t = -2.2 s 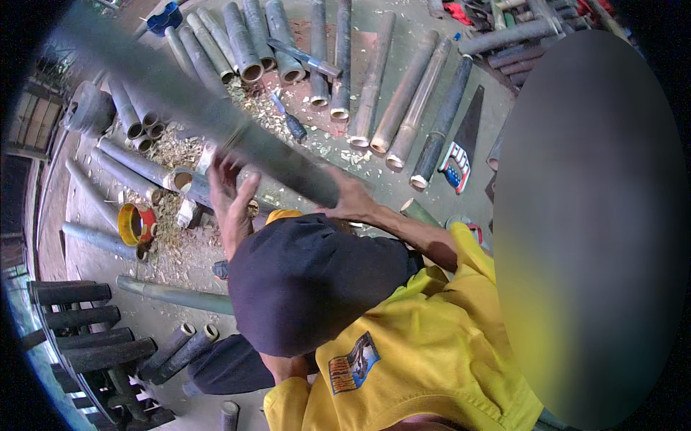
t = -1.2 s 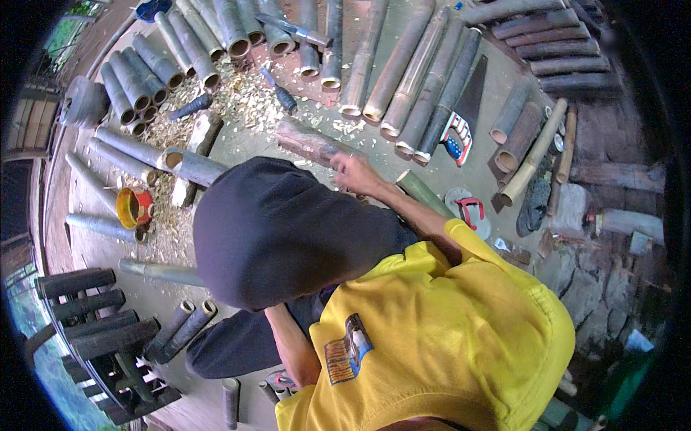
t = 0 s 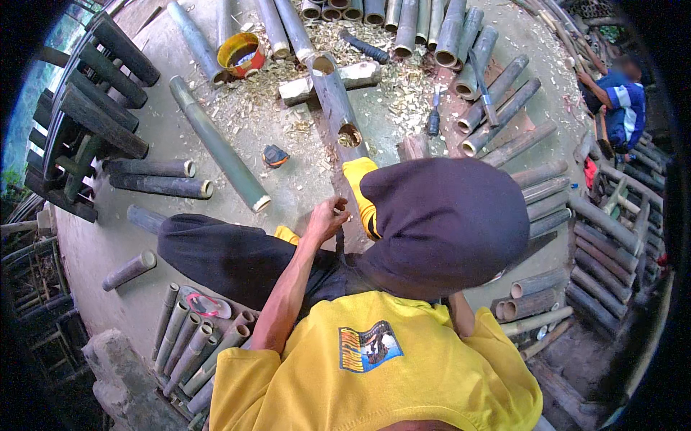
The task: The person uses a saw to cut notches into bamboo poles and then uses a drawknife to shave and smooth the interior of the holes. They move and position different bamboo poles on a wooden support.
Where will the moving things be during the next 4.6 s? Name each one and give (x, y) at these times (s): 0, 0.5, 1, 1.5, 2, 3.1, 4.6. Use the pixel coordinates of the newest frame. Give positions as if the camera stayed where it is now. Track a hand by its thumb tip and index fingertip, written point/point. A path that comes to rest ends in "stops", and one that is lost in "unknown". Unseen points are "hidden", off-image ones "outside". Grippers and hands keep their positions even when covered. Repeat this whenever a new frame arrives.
carving knife with black wrapped handle: (364, 46) (364, 46) (362, 46) (352, 33) (250, 49) (384, 169) (372, 135)
left hand: (347, 214)/(343, 203) (347, 214)/(346, 204) (336, 210)/(334, 206) (324, 220)/(323, 223) (323, 200)/(321, 201) (373, 162)/(387, 170) (354, 130)/(367, 128)
right hand: (419, 245)/(420, 242) (408, 181)/(406, 173) (376, 57)/(378, 49) (348, 40)/(349, 28) (265, 45)/(261, 32) (402, 174)/(378, 155) (377, 130)/(368, 121)

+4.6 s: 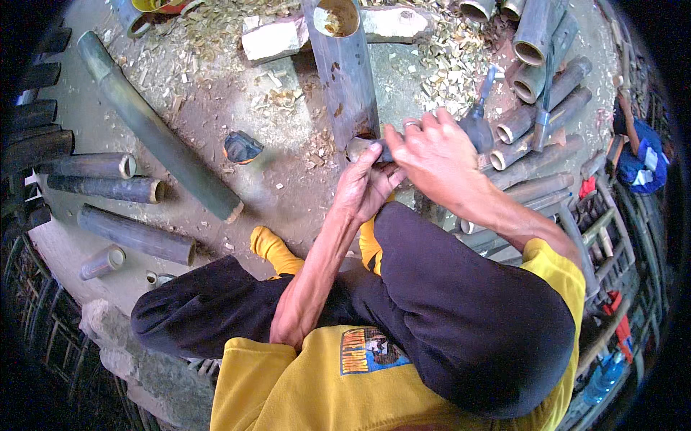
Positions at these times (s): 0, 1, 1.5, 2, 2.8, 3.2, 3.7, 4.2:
carving knife with black wrapped handle: (397, 149) (277, 170) (353, 242) (322, 234) (339, 122) (275, 181) (291, 153) (282, 188)
left hand: (374, 142)/(391, 135) (257, 177)/(264, 153) (355, 251)/(342, 235) (328, 248)/(315, 230) (301, 110)/(304, 102) (273, 190)/(270, 171) (272, 167)/(275, 144) (272, 202)/(269, 186)
right hand: (411, 158)/(399, 134) (298, 181)/(288, 153) (362, 224)/(339, 228) (345, 218)/(321, 215) (326, 143)/(332, 105) (306, 180)/(287, 164) (312, 168)/(293, 135) (309, 193)/(294, 170)

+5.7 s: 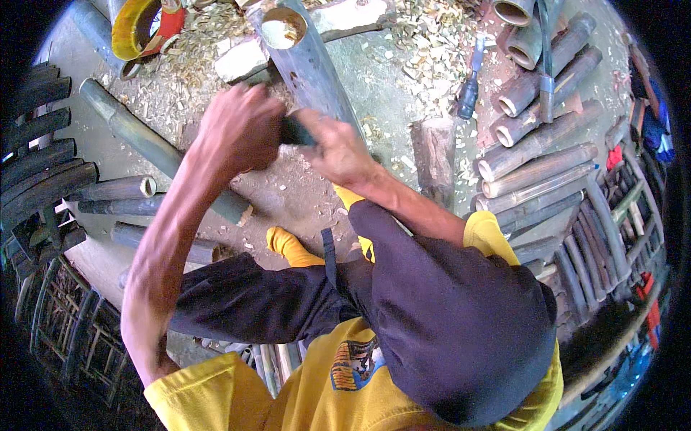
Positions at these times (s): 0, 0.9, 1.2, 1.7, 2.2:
carving knife with black wrapped handle: (298, 130) (343, 229) (337, 197) (404, 136) (366, 193)
left hand: (265, 132)/(269, 120) (350, 237)/(339, 230) (359, 230)/(343, 211) (386, 137)/(407, 125) (369, 175)/(374, 188)
right hand: (308, 146)/(296, 118) (352, 215)/(341, 211) (359, 206)/(332, 171) (421, 130)/(385, 127) (375, 199)/(378, 182)

